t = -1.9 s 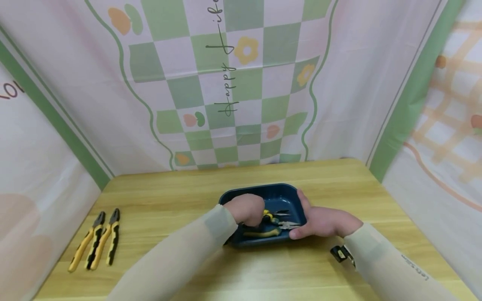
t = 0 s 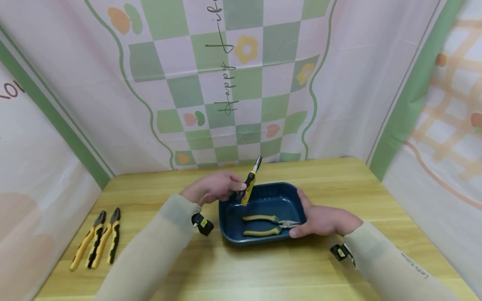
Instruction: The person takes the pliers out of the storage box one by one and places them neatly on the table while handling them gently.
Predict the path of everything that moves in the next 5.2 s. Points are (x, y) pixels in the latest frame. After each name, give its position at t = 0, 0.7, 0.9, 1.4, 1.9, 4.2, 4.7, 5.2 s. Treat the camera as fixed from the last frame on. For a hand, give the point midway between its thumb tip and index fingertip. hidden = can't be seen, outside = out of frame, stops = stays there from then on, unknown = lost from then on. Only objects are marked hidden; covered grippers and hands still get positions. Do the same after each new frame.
yellow and black needle-nose pliers: (249, 181) (224, 166) (217, 170) (201, 191) (199, 201) (133, 221) hidden hidden
left hand: (257, 189) (235, 169) (229, 174) (215, 193) (210, 209) (146, 232) unknown

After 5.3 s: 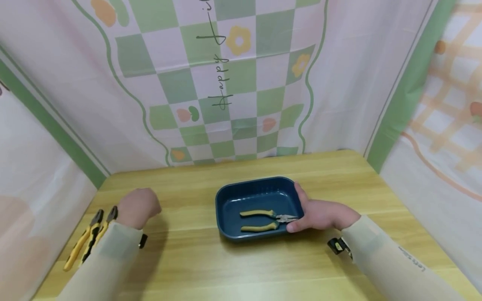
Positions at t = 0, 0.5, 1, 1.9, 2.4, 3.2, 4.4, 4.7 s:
pale yellow-handled combination pliers: (267, 220) (267, 220) (267, 220) (268, 221) (256, 216) (257, 215) (260, 202) (262, 200)
left hand: (164, 212) (228, 178) (267, 204) (268, 211) (259, 207) (263, 208) (263, 204) (266, 202)

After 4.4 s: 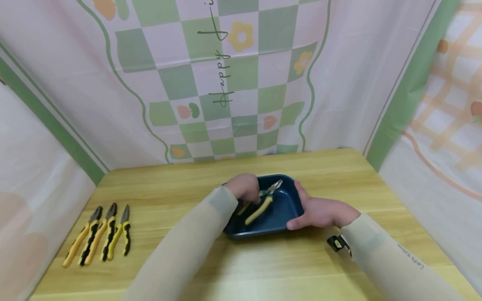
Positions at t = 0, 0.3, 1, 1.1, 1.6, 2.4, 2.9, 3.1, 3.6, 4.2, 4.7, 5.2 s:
pale yellow-handled combination pliers: (261, 200) (262, 198) (252, 185) (249, 182) (221, 173) (187, 205) (186, 209) (186, 210) (163, 216) (147, 216) stops
left hand: (264, 201) (266, 199) (256, 191) (253, 188) (226, 179) (190, 208) (197, 213) (196, 212) (176, 208) (158, 223) (149, 217) (146, 220)

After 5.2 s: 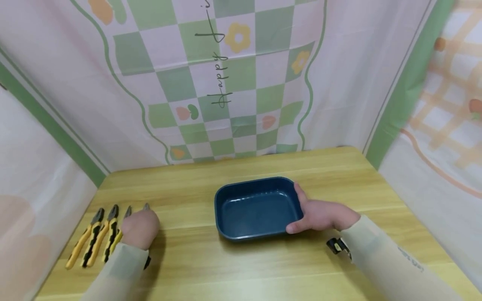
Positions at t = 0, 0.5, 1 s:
dark blue plastic storage box: (258, 208) (254, 215) (250, 222)
right hand: (302, 204) (299, 211) (295, 218)

